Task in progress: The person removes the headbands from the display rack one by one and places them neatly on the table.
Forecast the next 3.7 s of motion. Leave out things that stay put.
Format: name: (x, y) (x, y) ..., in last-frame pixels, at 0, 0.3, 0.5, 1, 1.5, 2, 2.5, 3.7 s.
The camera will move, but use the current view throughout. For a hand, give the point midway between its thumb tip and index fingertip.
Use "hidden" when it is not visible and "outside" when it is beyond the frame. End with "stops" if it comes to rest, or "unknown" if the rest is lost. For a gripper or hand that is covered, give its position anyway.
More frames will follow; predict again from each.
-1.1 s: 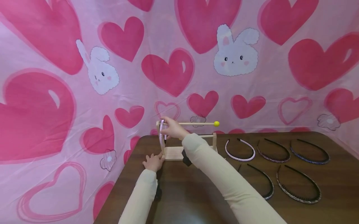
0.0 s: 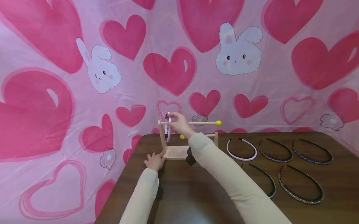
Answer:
light pink toothed headband: (168, 128) (172, 124) (176, 121) (183, 117) (198, 113) (214, 112) (231, 113) (300, 129)
right hand: (166, 120) (173, 118) (178, 115) (191, 110) (206, 107) (224, 105) (242, 107) (320, 128)

